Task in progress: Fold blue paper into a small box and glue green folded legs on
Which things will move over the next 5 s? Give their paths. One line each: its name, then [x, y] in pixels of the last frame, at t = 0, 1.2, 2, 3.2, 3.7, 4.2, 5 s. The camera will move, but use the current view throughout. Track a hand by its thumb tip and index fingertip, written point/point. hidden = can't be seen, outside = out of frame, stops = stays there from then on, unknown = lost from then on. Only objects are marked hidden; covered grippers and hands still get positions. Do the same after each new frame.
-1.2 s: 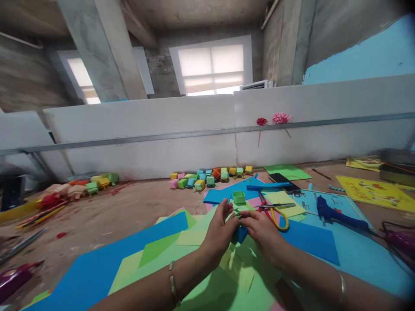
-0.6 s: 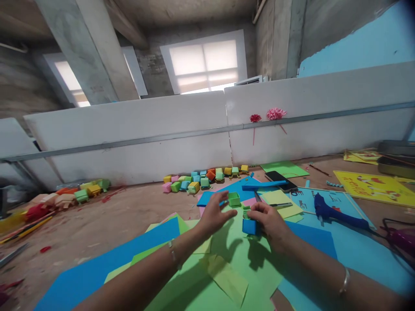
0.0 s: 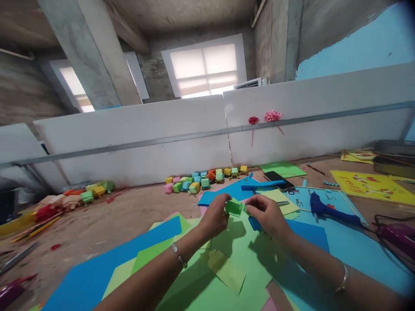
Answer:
small green paper box: [234, 207] [235, 219] [231, 221] [235, 224] [238, 228] [238, 224] [233, 216]
small blue paper box: [255, 223] hidden hidden [247, 247] [247, 247] [248, 246] [247, 224]
left hand: [224, 216]/[232, 203] [231, 224]/[236, 211] [230, 226]/[233, 215] [224, 227]/[231, 218] [231, 225]/[238, 222] [229, 232]/[239, 219] [234, 224]/[231, 206]
right hand: [247, 207]/[245, 207] [244, 220]/[240, 217] [240, 221]/[239, 230] [253, 210]/[253, 217] [258, 223]/[244, 215] [254, 268]/[251, 242] [248, 232]/[250, 227]

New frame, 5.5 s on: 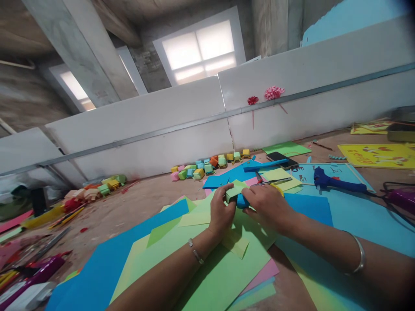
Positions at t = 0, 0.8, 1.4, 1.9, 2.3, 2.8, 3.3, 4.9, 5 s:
small green paper box: [233, 194] [238, 193] [237, 191] [239, 193] [241, 194] [240, 190] [240, 191] [241, 194] [242, 195]
small blue paper box: [242, 201] [247, 194] [244, 194] [246, 194] [246, 196] [238, 193] [241, 196] [244, 197] [245, 199]
left hand: [231, 201]/[233, 186] [243, 205]/[236, 180] [234, 195]/[235, 179] [237, 198]/[240, 186] [242, 201]/[242, 186] [239, 202]/[237, 183] [241, 192]/[237, 181] [247, 204]/[240, 182] [250, 207]/[240, 180]
right hand: [247, 207]/[246, 200] [248, 199]/[250, 189] [252, 197]/[247, 190] [252, 192]/[252, 192] [249, 198]/[251, 195] [252, 193]/[250, 193] [254, 194]/[250, 196] [249, 195]/[243, 186] [250, 197]/[240, 186]

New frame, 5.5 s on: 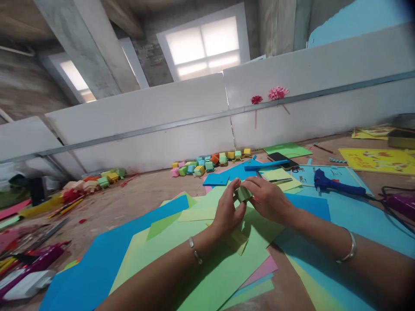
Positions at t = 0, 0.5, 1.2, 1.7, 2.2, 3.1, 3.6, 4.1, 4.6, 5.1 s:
small green paper box: [243, 194] [242, 193] [241, 193] [240, 189] [247, 190] [235, 165] [232, 158] stops
folded pale yellow paper strip: [236, 240] [236, 240] [236, 240] [236, 240] [236, 240] [236, 240] [236, 240] [236, 240] [236, 240] [233, 231]
left hand: [246, 202]/[238, 178] [240, 187]/[240, 179] [239, 188]/[234, 177] [239, 188]/[234, 178] [232, 192]/[231, 179] [206, 212]/[212, 213] [205, 210]/[212, 213] [205, 210]/[212, 212] [194, 198]/[197, 203] [209, 227]/[210, 225]
right hand: [251, 193]/[239, 188] [251, 194]/[242, 188] [248, 197]/[242, 189] [243, 192]/[244, 181] [250, 194]/[245, 181] unknown

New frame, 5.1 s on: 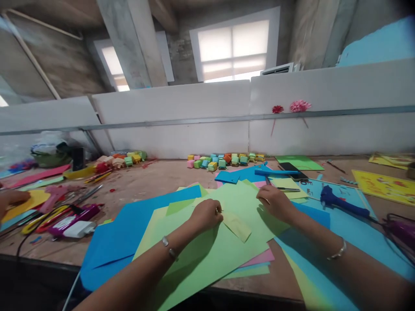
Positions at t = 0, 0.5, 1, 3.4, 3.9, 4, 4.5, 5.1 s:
folded pale yellow paper strip: [237, 225] [250, 212] [249, 200] hidden hidden hidden hidden hidden
left hand: [219, 216]/[219, 216] [248, 207]/[237, 206] [250, 205]/[239, 204] [249, 214]/[250, 213] [191, 189]/[188, 183] [190, 190]/[187, 184] [186, 190]/[183, 186] [180, 194]/[179, 191]
right hand: [261, 197]/[258, 202] [252, 202]/[246, 191] [249, 207]/[250, 205] unknown

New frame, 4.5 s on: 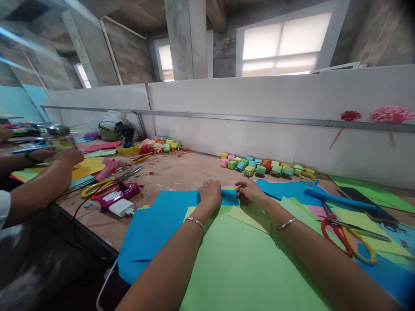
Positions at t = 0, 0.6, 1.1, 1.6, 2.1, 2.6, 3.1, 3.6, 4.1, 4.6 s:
orange paper sheet: hidden [227, 193] [227, 196] [226, 199] [224, 202] [227, 193] [226, 179] [236, 148] [314, 213] [316, 247]
bright green paper sheet: hidden hidden hidden hidden hidden hidden hidden [190, 130] [214, 154] [244, 185]
large blue paper sheet: [165, 214] [165, 211] [167, 211] [165, 218] [162, 222] [162, 216] [158, 214] [156, 218] stops
left hand: [222, 192]/[219, 186] [217, 196]/[215, 190] [214, 201]/[210, 192] [213, 199]/[210, 193] [214, 210]/[211, 204] [218, 199]/[216, 194] [219, 191]/[217, 185] [220, 191]/[218, 186] [242, 180]/[237, 182] [256, 196]/[244, 178]

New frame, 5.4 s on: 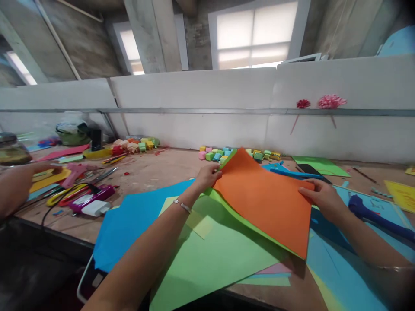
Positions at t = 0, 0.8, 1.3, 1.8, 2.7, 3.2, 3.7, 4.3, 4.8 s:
orange paper sheet: [266, 200] [251, 227] [257, 232] [257, 230] [261, 209] [251, 205] [230, 227] stops
bright green paper sheet: [240, 218] [265, 214] [284, 211] [277, 192] [285, 163] [284, 188] [285, 167] [252, 202] [246, 202]
left hand: [226, 172]/[225, 171] [216, 187]/[219, 186] [223, 186]/[225, 185] [221, 183]/[219, 182] [233, 181]/[230, 177] [227, 185]/[223, 186] [219, 167]/[215, 167] [222, 173]/[220, 168] unknown
right hand: [297, 187]/[299, 184] [280, 214]/[279, 215] [276, 212]/[283, 215] [274, 210]/[278, 212] [281, 194]/[277, 194] [284, 190]/[282, 195] [305, 163]/[303, 168] [271, 197]/[268, 199] [276, 213]/[265, 196]

